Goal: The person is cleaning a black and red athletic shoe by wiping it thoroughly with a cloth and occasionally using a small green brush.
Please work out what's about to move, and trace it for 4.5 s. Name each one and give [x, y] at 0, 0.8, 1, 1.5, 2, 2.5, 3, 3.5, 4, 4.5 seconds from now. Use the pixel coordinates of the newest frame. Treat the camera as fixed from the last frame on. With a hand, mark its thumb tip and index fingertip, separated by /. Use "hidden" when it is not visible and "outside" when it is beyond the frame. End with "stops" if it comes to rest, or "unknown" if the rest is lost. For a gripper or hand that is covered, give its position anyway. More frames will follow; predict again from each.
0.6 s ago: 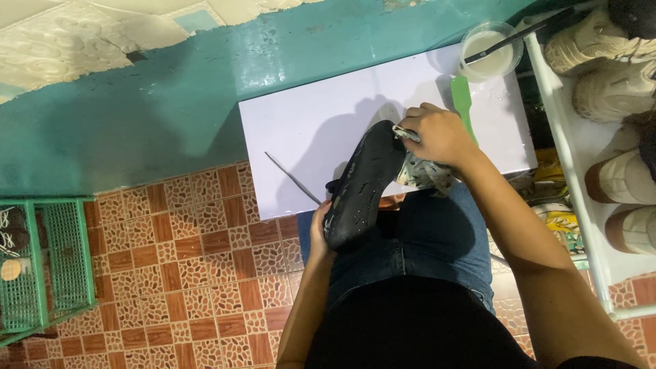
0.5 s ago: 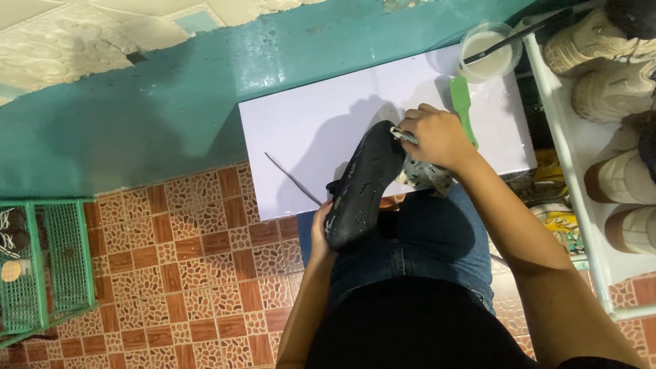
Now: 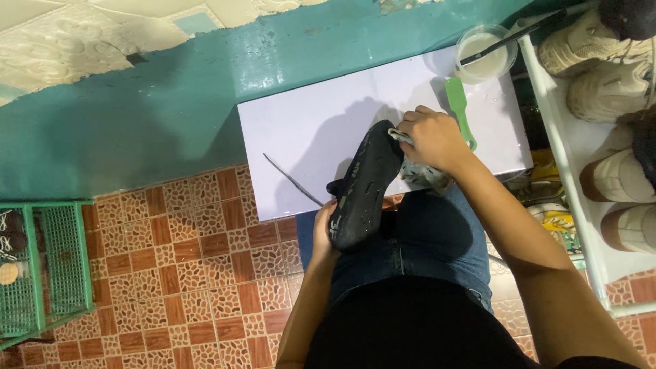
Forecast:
black and red athletic shoe: [365, 186] [354, 188] [351, 192] [345, 193] [356, 184] [365, 161] [404, 149] [383, 155] [364, 168] [367, 167]
pale green patterned cloth: [421, 171] [437, 143] [445, 137] [410, 142] [381, 181] [369, 227] [450, 188] [365, 255] [361, 259] [367, 231]
left hand: [337, 200]/[342, 202] [321, 200]/[327, 198] [320, 201]/[325, 198] [319, 205]/[322, 199] [335, 200]/[339, 197] [335, 164]/[353, 158] [396, 174]/[400, 165] [386, 191]/[385, 178] [381, 189]/[392, 179] [357, 184]/[383, 168]
right hand: [404, 145]/[408, 137] [435, 103]/[457, 87] [439, 100]/[459, 88] [402, 117]/[414, 106] [360, 173]/[357, 167] [385, 200]/[382, 189] [435, 170]/[440, 151] [386, 202]/[379, 198] [403, 197]/[400, 182] [396, 176]/[399, 164]

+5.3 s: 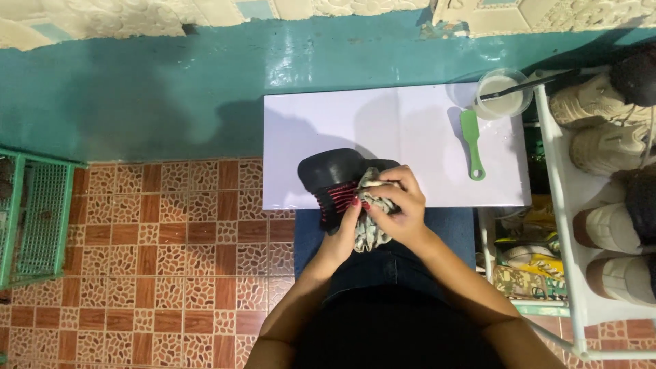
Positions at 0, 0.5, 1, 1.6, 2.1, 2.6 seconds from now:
black and red athletic shoe: [339, 184] [327, 190] [365, 161] [360, 154] stops
pale green patterned cloth: [372, 210] [368, 205] [471, 142] [471, 133] stops
left hand: [368, 196]/[359, 185] [344, 199]/[337, 197] [318, 183]/[326, 193] [332, 184]/[336, 167] [362, 149]/[369, 116] [353, 125]/[362, 111]
right hand: [369, 198]/[370, 190] [361, 178]/[365, 173] [426, 142]/[420, 137] [378, 183]/[375, 173] [407, 105]/[392, 120] [382, 130]/[363, 114]

